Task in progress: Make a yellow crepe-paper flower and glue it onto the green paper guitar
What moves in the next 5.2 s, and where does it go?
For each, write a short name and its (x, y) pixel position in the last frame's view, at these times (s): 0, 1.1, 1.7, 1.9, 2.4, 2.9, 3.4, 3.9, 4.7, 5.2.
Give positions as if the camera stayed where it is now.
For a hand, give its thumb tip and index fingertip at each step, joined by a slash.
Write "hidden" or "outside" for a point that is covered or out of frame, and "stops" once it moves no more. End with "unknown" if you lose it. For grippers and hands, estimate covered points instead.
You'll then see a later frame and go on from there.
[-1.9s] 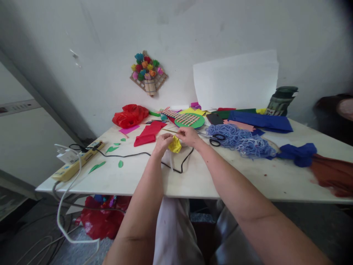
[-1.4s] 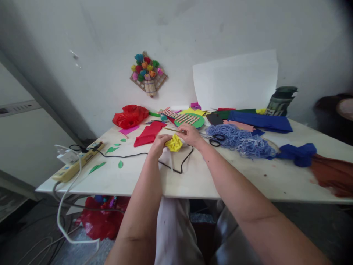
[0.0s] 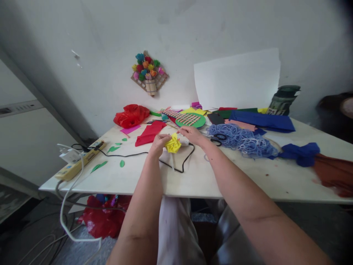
thin wooden stick: (177, 128) (176, 134) stops
right hand: (178, 130)/(177, 135) (177, 136)/(172, 136) (177, 137)/(171, 135) (177, 137)/(171, 134) (177, 137)/(170, 134) (177, 138)/(170, 135) (176, 138)/(170, 135) (176, 138)/(170, 135) (176, 136)/(174, 137) (177, 136)/(174, 135)

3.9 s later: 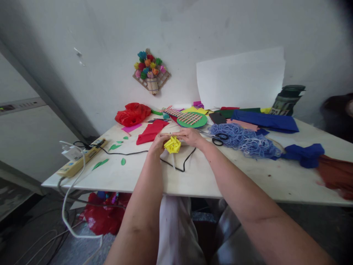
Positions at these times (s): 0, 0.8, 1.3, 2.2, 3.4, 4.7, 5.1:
yellow crepe-paper flower: (173, 145) (175, 145) (176, 144) (176, 142) (177, 141) (175, 138) (175, 138)
left hand: (172, 137)/(173, 137) (174, 138)/(175, 138) (175, 138)/(175, 139) (174, 134)/(174, 136) (176, 136)/(177, 136) (174, 136)/(174, 134) (172, 134)/(174, 129)

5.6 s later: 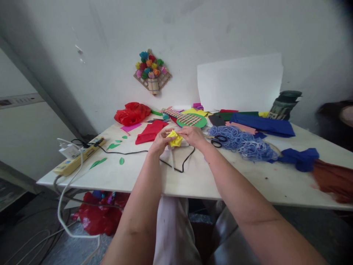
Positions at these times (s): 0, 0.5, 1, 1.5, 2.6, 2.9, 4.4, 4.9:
yellow crepe-paper flower: (175, 138) (175, 138) (174, 138) (173, 137) (164, 134) stops
white hot glue gun: (178, 146) (178, 146) (178, 146) (178, 146) (178, 146) (178, 146) (188, 125) (187, 125)
thin wooden stick: (178, 132) (178, 132) (178, 131) (178, 131) (186, 130) (190, 137) (191, 141) (191, 141)
left hand: (176, 139)/(174, 130) (176, 140)/(174, 130) (176, 138)/(172, 131) (175, 137)/(171, 131) (167, 133)/(163, 128) stops
right hand: (179, 133)/(175, 133) (180, 133)/(176, 132) (180, 133)/(176, 131) (179, 133)/(177, 133) (192, 131)/(191, 132) (195, 138)/(195, 139) (185, 133)/(187, 133) (185, 134)/(186, 133)

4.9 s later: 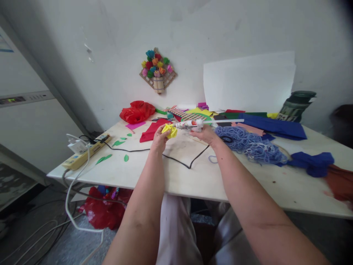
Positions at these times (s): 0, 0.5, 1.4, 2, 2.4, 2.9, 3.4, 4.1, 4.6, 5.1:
white hot glue gun: (192, 124) (190, 126) (193, 123) (173, 142) (176, 144) stops
thin wooden stick: (195, 141) (195, 141) (195, 141) (195, 141) (195, 140) (190, 125) (187, 128) (186, 129) stops
left hand: (171, 131)/(167, 125) (172, 131)/(169, 126) (168, 130)/(163, 126) (166, 128)/(162, 125) (172, 132)/(170, 126) (174, 133)/(172, 128) (174, 133)/(171, 128) (175, 134)/(172, 129) stops
right hand: (189, 133)/(190, 132) (188, 133)/(188, 132) (190, 130)/(190, 126) (179, 145)/(176, 138) (200, 140)/(200, 138) (196, 129)/(194, 128) (192, 130)/(191, 130) stops

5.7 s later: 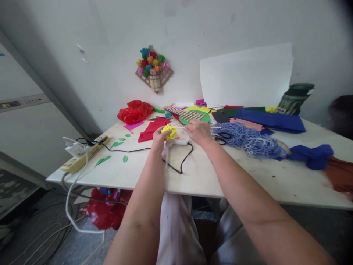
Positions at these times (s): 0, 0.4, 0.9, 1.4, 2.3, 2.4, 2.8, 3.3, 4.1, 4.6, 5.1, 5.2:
yellow crepe-paper flower: (169, 132) (165, 131) (164, 129) (166, 129) (173, 126) (175, 125) (179, 125) (179, 124) (187, 132) (187, 132) (179, 122) (181, 123)
thin wooden stick: (181, 128) (179, 128) (186, 127) (187, 123) hidden hidden hidden (197, 134) stops
left hand: (172, 131)/(169, 127) (168, 129)/(164, 126) (166, 127)/(163, 125) (167, 128)/(165, 125) (174, 124)/(172, 120) (176, 122)/(174, 119) (179, 122)/(176, 119) (180, 123)/(176, 118) (188, 132)/(187, 121) (189, 132)/(187, 122) (180, 121)/(175, 116) (182, 121)/(176, 116)
right hand: (185, 128)/(186, 130) (185, 128)/(185, 129) (193, 129)/(191, 130) (193, 127)/(192, 127) (183, 128)/(180, 128) (184, 130)/(178, 130) (186, 128)/(186, 132) (202, 115)/(199, 117) (190, 121)/(192, 124) (189, 120)/(190, 125) (201, 117)/(201, 122) (197, 118)/(198, 121)

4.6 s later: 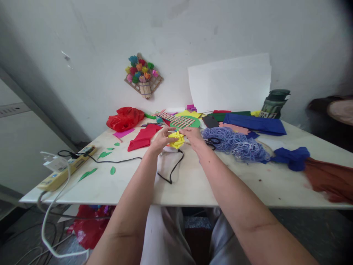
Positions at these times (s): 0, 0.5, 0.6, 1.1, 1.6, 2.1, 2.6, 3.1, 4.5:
yellow crepe-paper flower: (176, 140) (168, 130) (170, 131) (178, 132) (180, 132) (183, 129) (184, 129) (185, 131) (160, 131)
left hand: (179, 140)/(176, 129) (169, 129)/(165, 124) (171, 129)/(165, 124) (181, 132)/(174, 123) (168, 124)/(165, 128) (177, 129)/(175, 134) (185, 140)/(180, 142) (154, 119)/(154, 128) (142, 125)/(144, 134)
right hand: (177, 128)/(180, 132) (190, 124)/(190, 129) (186, 125)/(187, 128) (182, 132)/(181, 128) (185, 131)/(185, 127) (188, 130)/(189, 125) (188, 129)/(190, 125) (189, 130)/(191, 127) (163, 128)/(163, 127)

